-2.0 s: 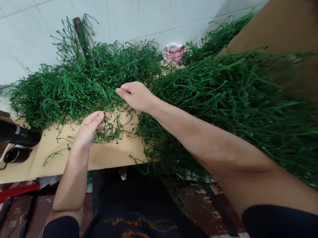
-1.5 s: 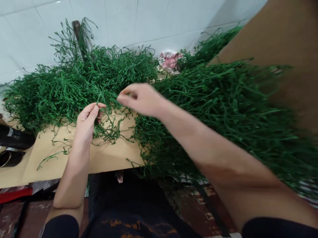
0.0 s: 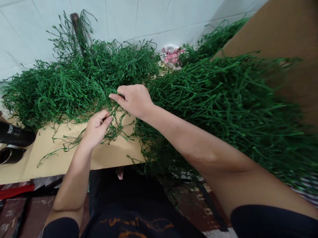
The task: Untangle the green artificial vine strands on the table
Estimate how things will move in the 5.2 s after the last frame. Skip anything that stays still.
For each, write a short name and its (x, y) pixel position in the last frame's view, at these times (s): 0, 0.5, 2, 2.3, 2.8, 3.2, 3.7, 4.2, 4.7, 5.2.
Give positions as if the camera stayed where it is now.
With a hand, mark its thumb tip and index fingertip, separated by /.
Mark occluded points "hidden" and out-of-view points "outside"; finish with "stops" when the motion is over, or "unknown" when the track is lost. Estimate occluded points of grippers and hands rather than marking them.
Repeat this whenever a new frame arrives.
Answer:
bunch of green artificial vine strands: (112, 122) (104, 120) (109, 120) (108, 117) (105, 115) (103, 123) (101, 124) (101, 127) (102, 127) (104, 125)
left hand: (112, 117)/(107, 124) (102, 108)/(98, 117) (109, 110)/(104, 121) (107, 105)/(104, 115) (100, 106)/(98, 116) (97, 110)/(96, 118) (98, 111)/(97, 119) (95, 112)/(95, 120) (96, 112)/(96, 120) (100, 117)/(98, 125)
right hand: (108, 94)/(122, 100) (109, 81)/(120, 91) (115, 97)/(115, 99) (113, 90)/(115, 92) (114, 91)/(115, 90) (119, 102)/(130, 103) (117, 97)/(128, 101) (123, 91)/(129, 97) (101, 121)/(112, 120) (117, 108)/(119, 109)

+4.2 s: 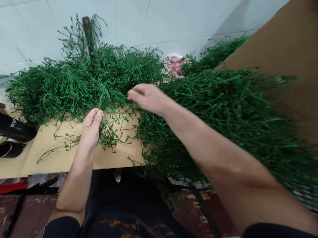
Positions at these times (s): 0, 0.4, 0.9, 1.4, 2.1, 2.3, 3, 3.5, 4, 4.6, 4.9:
bunch of green artificial vine strands: (105, 126) (107, 126) (107, 124) (93, 138) (104, 129) (108, 129) (108, 127) (113, 121) (108, 121) (105, 119) (111, 118)
left hand: (101, 111)/(100, 119) (102, 111)/(100, 119) (105, 116)/(102, 124) (86, 120)/(85, 128) (103, 107)/(100, 115) (106, 109)/(105, 115) (104, 101)/(111, 107) (113, 98)/(115, 103) (99, 91)/(100, 101) (108, 97)/(107, 105) (117, 99)/(116, 106)
right hand: (128, 93)/(134, 99) (107, 120)/(116, 120) (121, 109)/(123, 110) (170, 56)/(165, 79) (164, 95)/(165, 97) (137, 111)/(142, 116) (163, 89)/(175, 96) (114, 118)/(119, 118) (116, 127)/(128, 135) (140, 107)/(143, 121) (134, 107)/(137, 119)

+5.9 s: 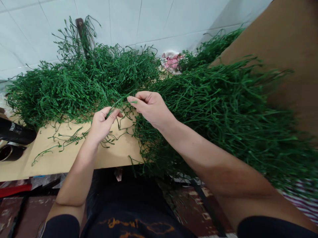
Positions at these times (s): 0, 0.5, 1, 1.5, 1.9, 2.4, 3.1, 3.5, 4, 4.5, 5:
bunch of green artificial vine strands: (112, 111) (113, 107) (124, 116) (109, 113) (102, 114) (92, 112) (91, 108) (94, 100) (94, 109) (102, 105) (84, 99)
left hand: (121, 110)/(120, 119) (117, 104)/(112, 118) (143, 91)/(145, 95) (111, 83)/(115, 93) (97, 84)/(100, 95) (77, 81)/(82, 91) (74, 65)/(84, 70) (78, 88)/(97, 95) (93, 97)/(96, 103) (101, 104)/(103, 108) (79, 100)/(84, 105)
right hand: (125, 98)/(143, 107) (158, 55)/(160, 66) (191, 62)/(181, 77) (109, 110)/(118, 113) (112, 111)/(118, 118) (126, 119)/(126, 127) (96, 109)/(95, 111) (105, 101)/(106, 104) (102, 112)/(105, 115) (106, 105)/(108, 109) (128, 107)/(129, 113)

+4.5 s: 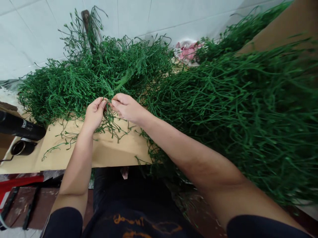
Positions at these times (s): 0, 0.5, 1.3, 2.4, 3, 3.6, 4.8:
bunch of green artificial vine strands: (108, 102) (90, 96) (106, 103) (109, 102) (113, 95) (111, 93) (115, 100)
left hand: (107, 101)/(109, 106) (85, 97)/(90, 102) (107, 97)/(109, 100) (109, 98)/(107, 102) (104, 97)/(105, 100) (111, 93)/(109, 97) (121, 94)/(116, 98)
right hand: (112, 102)/(114, 107) (136, 105)/(137, 110) (111, 106)/(114, 110) (112, 99)/(114, 104) (118, 112)/(121, 121) (125, 105)/(130, 94) (114, 107)/(117, 108)

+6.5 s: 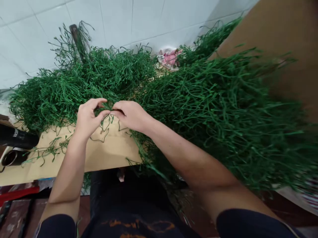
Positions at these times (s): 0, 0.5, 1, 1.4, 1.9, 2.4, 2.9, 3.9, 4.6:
green artificial vine sprig: (108, 110) (106, 118) (112, 117) (111, 97) hidden hidden hidden hidden hidden
green artificial vine sprig: hidden hidden hidden hidden (109, 108) (108, 114) (122, 90) hidden hidden
left hand: (107, 111)/(106, 103) (100, 115)/(102, 118) (107, 125)/(105, 137) (132, 144)/(132, 143) (110, 108)/(109, 103) (101, 111)/(103, 118) (126, 136)/(127, 141) (104, 124)/(104, 134) (113, 108)/(111, 105)
right hand: (112, 112)/(114, 115) (107, 115)/(108, 116) (109, 106)/(113, 105) (117, 85)/(117, 92) (108, 107)/(111, 101) (110, 112)/(111, 111) (123, 86)/(125, 92) (118, 87)/(121, 94) (110, 99)/(119, 106)

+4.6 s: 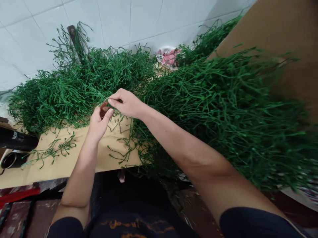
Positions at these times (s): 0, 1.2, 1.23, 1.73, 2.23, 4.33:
green artificial vine sprig: (105, 102) (108, 103) (107, 103) (110, 107) hidden hidden
left hand: (112, 110)/(110, 107) (109, 118)/(104, 113) (107, 116)/(100, 111) (108, 113)/(106, 126) (128, 137)/(125, 121) (69, 182)/(70, 185)
right hand: (109, 101)/(118, 109) (112, 98)/(115, 103) (112, 99)/(115, 104) (112, 99)/(116, 104) (122, 81)/(120, 85) (144, 152)/(134, 131)

